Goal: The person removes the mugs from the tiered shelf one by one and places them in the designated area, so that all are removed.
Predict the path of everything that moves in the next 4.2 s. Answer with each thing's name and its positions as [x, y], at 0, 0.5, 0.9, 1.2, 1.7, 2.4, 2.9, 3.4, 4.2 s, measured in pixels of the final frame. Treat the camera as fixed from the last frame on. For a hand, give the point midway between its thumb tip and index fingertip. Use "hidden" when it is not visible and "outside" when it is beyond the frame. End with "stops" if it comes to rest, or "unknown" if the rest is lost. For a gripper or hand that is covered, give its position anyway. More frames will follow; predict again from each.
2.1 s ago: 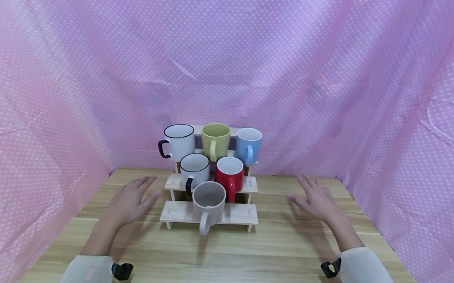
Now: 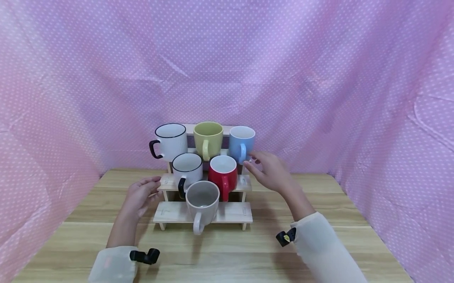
light blue mug: [241, 144] [241, 144] [241, 143] [241, 143] [243, 144] [247, 145] [267, 144] [294, 148] [307, 165]
right hand: [244, 161] [238, 159] [240, 154] [239, 154] [243, 155] [255, 153] [272, 153] [298, 158] [314, 173]

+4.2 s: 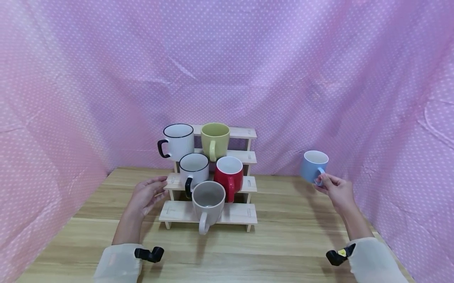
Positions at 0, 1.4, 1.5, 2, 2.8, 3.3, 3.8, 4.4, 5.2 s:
light blue mug: [314, 167] [320, 174] stops
right hand: [320, 177] [327, 186] [328, 186] [328, 186] [332, 174] [316, 160] [291, 154] [260, 151] [227, 155]

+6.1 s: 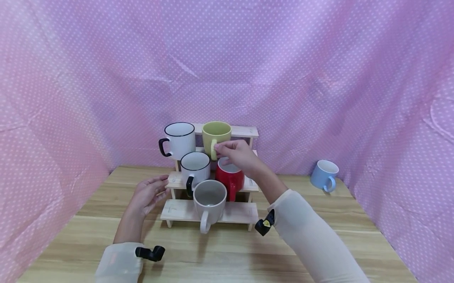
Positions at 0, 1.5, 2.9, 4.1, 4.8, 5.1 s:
yellow-green mug: [216, 138] [217, 139] [241, 126] [303, 143] [307, 163] [305, 170]
right hand: [211, 149] [211, 147] [239, 135] [303, 151] [309, 169] [308, 176]

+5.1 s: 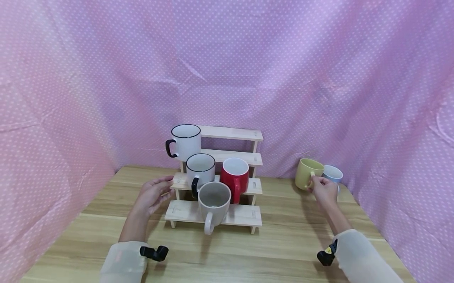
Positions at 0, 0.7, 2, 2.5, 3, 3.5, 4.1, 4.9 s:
right hand: [312, 180] [312, 184] [313, 185] [318, 182] [308, 161] [276, 150] [241, 147] [204, 149]

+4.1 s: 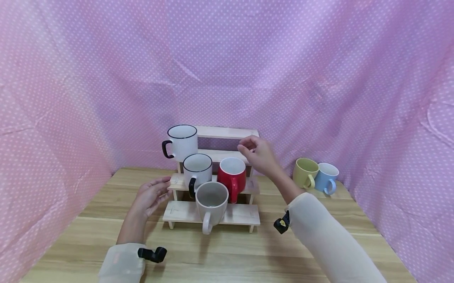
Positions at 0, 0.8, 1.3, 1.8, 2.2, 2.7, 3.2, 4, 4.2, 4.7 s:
right hand: [238, 146] [201, 149] [179, 150] [165, 151] [162, 151] [160, 155] [158, 153] [161, 153] stops

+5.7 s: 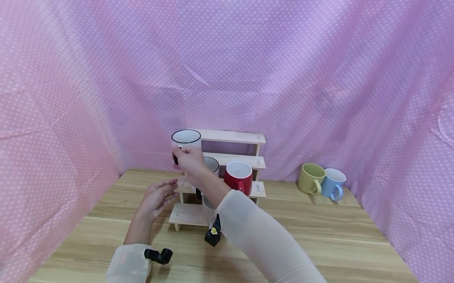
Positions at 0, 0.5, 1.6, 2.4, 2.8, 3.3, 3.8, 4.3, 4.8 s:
white mug with black rim and handle: [187, 144] [182, 145] [175, 141] [194, 130] [212, 127] [241, 123] [268, 130] [284, 138] [288, 149]
right hand: [168, 151] [167, 155] [172, 147] [194, 136] [214, 132] [244, 131] [273, 137] [290, 146] [293, 156]

